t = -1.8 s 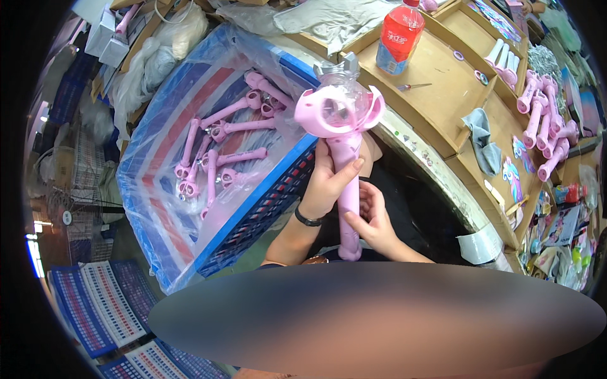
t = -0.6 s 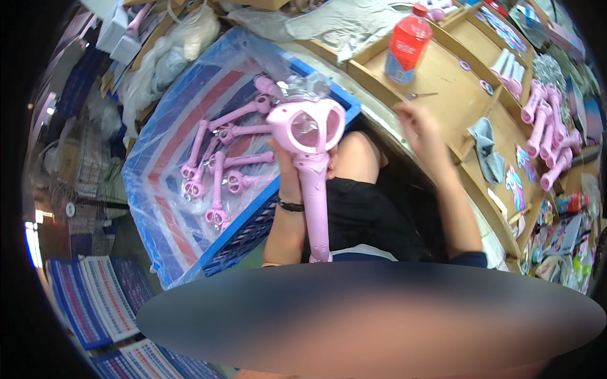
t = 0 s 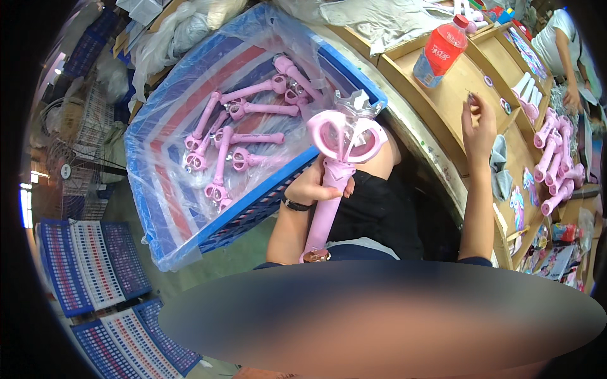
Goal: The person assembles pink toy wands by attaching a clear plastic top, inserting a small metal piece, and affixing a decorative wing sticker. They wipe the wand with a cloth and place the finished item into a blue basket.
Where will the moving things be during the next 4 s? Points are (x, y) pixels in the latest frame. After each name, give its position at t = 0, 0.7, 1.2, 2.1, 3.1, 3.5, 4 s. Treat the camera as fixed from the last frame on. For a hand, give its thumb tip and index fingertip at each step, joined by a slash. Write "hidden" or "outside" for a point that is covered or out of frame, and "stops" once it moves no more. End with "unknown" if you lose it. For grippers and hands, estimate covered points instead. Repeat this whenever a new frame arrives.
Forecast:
pink toy wand with silver crown: (337, 172) (345, 178) (356, 175) (355, 172) (357, 173) (364, 179) (366, 181)
small screwdriver: (470, 98) (447, 183) (421, 204) (413, 184) (405, 192) (407, 199) (400, 201)
left hand: (339, 196)/(351, 146) (315, 149)/(353, 140) (346, 151)/(366, 147) (362, 160)/(356, 141) (344, 147)/(358, 144) (362, 163)/(356, 135) (365, 172)/(355, 142)
right hand: (466, 107)/(471, 97) (442, 182)/(454, 169) (416, 216)/(435, 212) (417, 189)/(417, 193) (409, 201)/(415, 204) (401, 207)/(410, 203) (408, 197)/(405, 216)

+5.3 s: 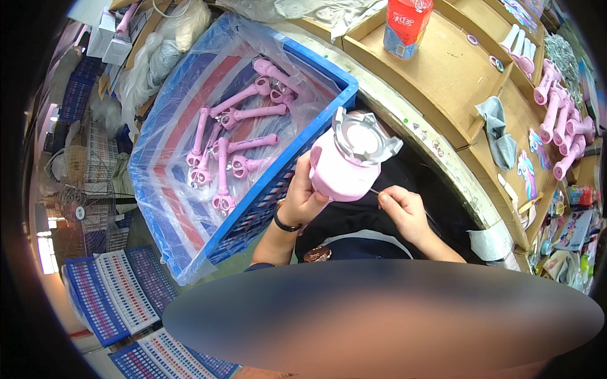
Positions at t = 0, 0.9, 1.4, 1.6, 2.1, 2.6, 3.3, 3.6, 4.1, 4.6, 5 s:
pink toy wand with silver crown: (343, 172) (334, 120) (356, 123) (357, 124) (356, 130) (352, 131) (339, 154) (359, 132) (356, 137) (378, 176) (389, 184)
small screwdriver: (377, 192) hidden hidden hidden hidden hidden (407, 191) (410, 191) (415, 192) (421, 193) (423, 205)
left hand: (325, 200)/(318, 148) (291, 128)/(354, 97) (365, 138)/(367, 125) (366, 140)/(373, 126) (363, 139)/(369, 119) (355, 136)/(366, 114) (267, 146)/(334, 101) (324, 112)/(291, 86) (336, 115)/(304, 93) (324, 141)/(312, 102) (340, 132)/(319, 99)
right hand: (379, 197)/(377, 201) (352, 206)/(376, 196) (356, 209)/(376, 201) (358, 210)/(378, 204) (362, 211)/(381, 207) (366, 212)/(385, 208) (367, 227)/(388, 207) (372, 211)/(392, 199) (377, 212)/(394, 198) (432, 248)/(397, 237) (434, 246)/(399, 250)

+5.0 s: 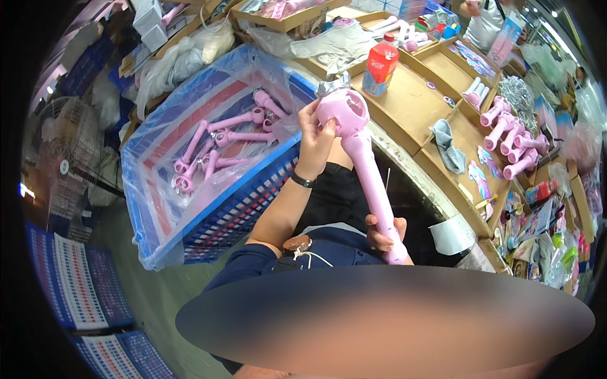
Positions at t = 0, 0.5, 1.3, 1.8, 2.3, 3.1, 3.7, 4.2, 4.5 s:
pink toy wand with silver crown: (361, 159) (337, 153) (225, 180) (220, 178) (226, 182) (225, 185) (220, 187) (318, 151) (336, 151)
small screwdriver: (388, 182) (369, 179) (363, 201) (355, 204) (352, 208) (352, 208) (412, 123) stops
left hand: (330, 121)/(319, 101) (286, 124)/(339, 115) (192, 161)/(228, 151) (189, 167)/(223, 148) (194, 159)/(226, 149) (193, 161)/(225, 153) (194, 159)/(227, 162) (304, 117)/(333, 141) (329, 113)/(353, 146)
right hand: (400, 219)/(371, 221) (369, 206)/(353, 194) (355, 211)/(351, 218) (348, 215)/(347, 220) (347, 217)/(346, 223) (349, 218)/(346, 222) (418, 133)/(428, 132) (484, 216)/(487, 218) (479, 207)/(480, 206)

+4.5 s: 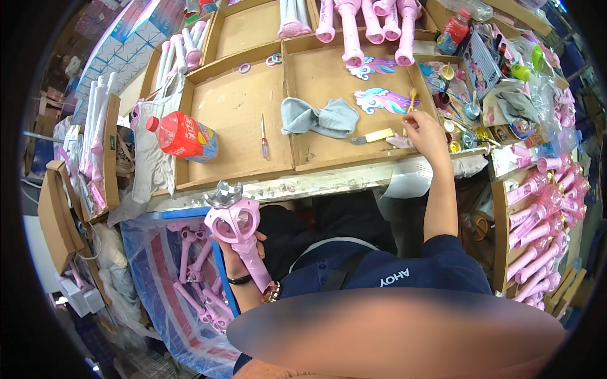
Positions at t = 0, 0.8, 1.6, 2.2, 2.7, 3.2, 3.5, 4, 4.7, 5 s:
pink toy wand with silver crown: (248, 251) (234, 256) (231, 246) (238, 247) (240, 243) (237, 240) (236, 245) (243, 236) (238, 236) (231, 233)
purple and blue decorative wing: (382, 100) (373, 85) (240, 232) (281, 201) (275, 196) (267, 195) (266, 191) (265, 199) (260, 166) (316, 105)
left hand: (209, 237)/(251, 227) (197, 251)/(231, 215) (189, 238)/(225, 206) (194, 241)/(254, 234) (199, 237)/(255, 231) (199, 230)/(236, 209) (195, 239)/(234, 202) (241, 231)/(240, 210) (243, 228)/(226, 211) (238, 219)/(207, 201)
right hand: (407, 125)/(408, 120) (367, 93)/(382, 80) (267, 214)/(262, 192) (254, 221)/(258, 227) (247, 210)/(254, 223) (258, 214)/(264, 228) (257, 212)/(257, 221) (254, 218)/(254, 225) (271, 191)/(276, 201) (301, 136)/(293, 143)

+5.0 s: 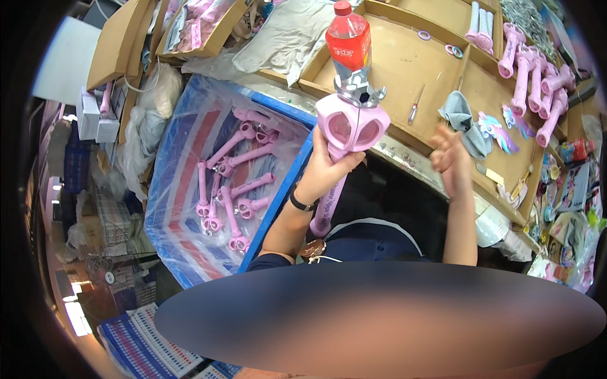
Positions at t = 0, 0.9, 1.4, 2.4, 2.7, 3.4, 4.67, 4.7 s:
pink toy wand with silver crown: (340, 161) (335, 141) (332, 140) (387, 155) (387, 159) (389, 166) stops
small knife with cream handle: (490, 174) (490, 174) (490, 174) (489, 171) (488, 164) (404, 153) (397, 150) (397, 149)
left hand: (360, 154)/(335, 115) (274, 111)/(323, 87) (269, 108)/(310, 87) (377, 126)/(402, 141) (378, 131)/(403, 146) (383, 135)/(401, 148) stops
right hand: (456, 130)/(436, 128) (359, 221)/(358, 200) (369, 226)/(380, 186) (491, 177)/(495, 170) (493, 170)/(492, 164) (408, 161)/(411, 156) stops

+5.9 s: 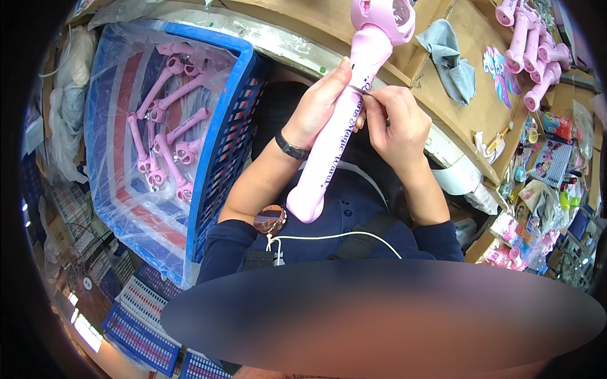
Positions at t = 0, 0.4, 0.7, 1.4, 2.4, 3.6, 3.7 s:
pink toy wand with silver crown: (348, 104) (348, 103) (349, 103) (348, 103) (358, 68) (525, 40) (525, 35)
small knife with cream handle: (361, 91) (371, 88) (365, 87) (366, 87) (479, 102) stops
left hand: (339, 62)/(369, 84) (341, 65)/(366, 84) (339, 60)/(371, 84) (344, 64)/(371, 88) (348, 67)/(340, 44) (294, 143)/(293, 133) (293, 144)/(292, 135)
right hand: (367, 99)/(374, 96) (382, 94)/(385, 93) (369, 98)/(376, 95) (374, 98)/(378, 97) (349, 171)/(354, 118) (539, 32)/(527, 30) (542, 37)/(531, 35)

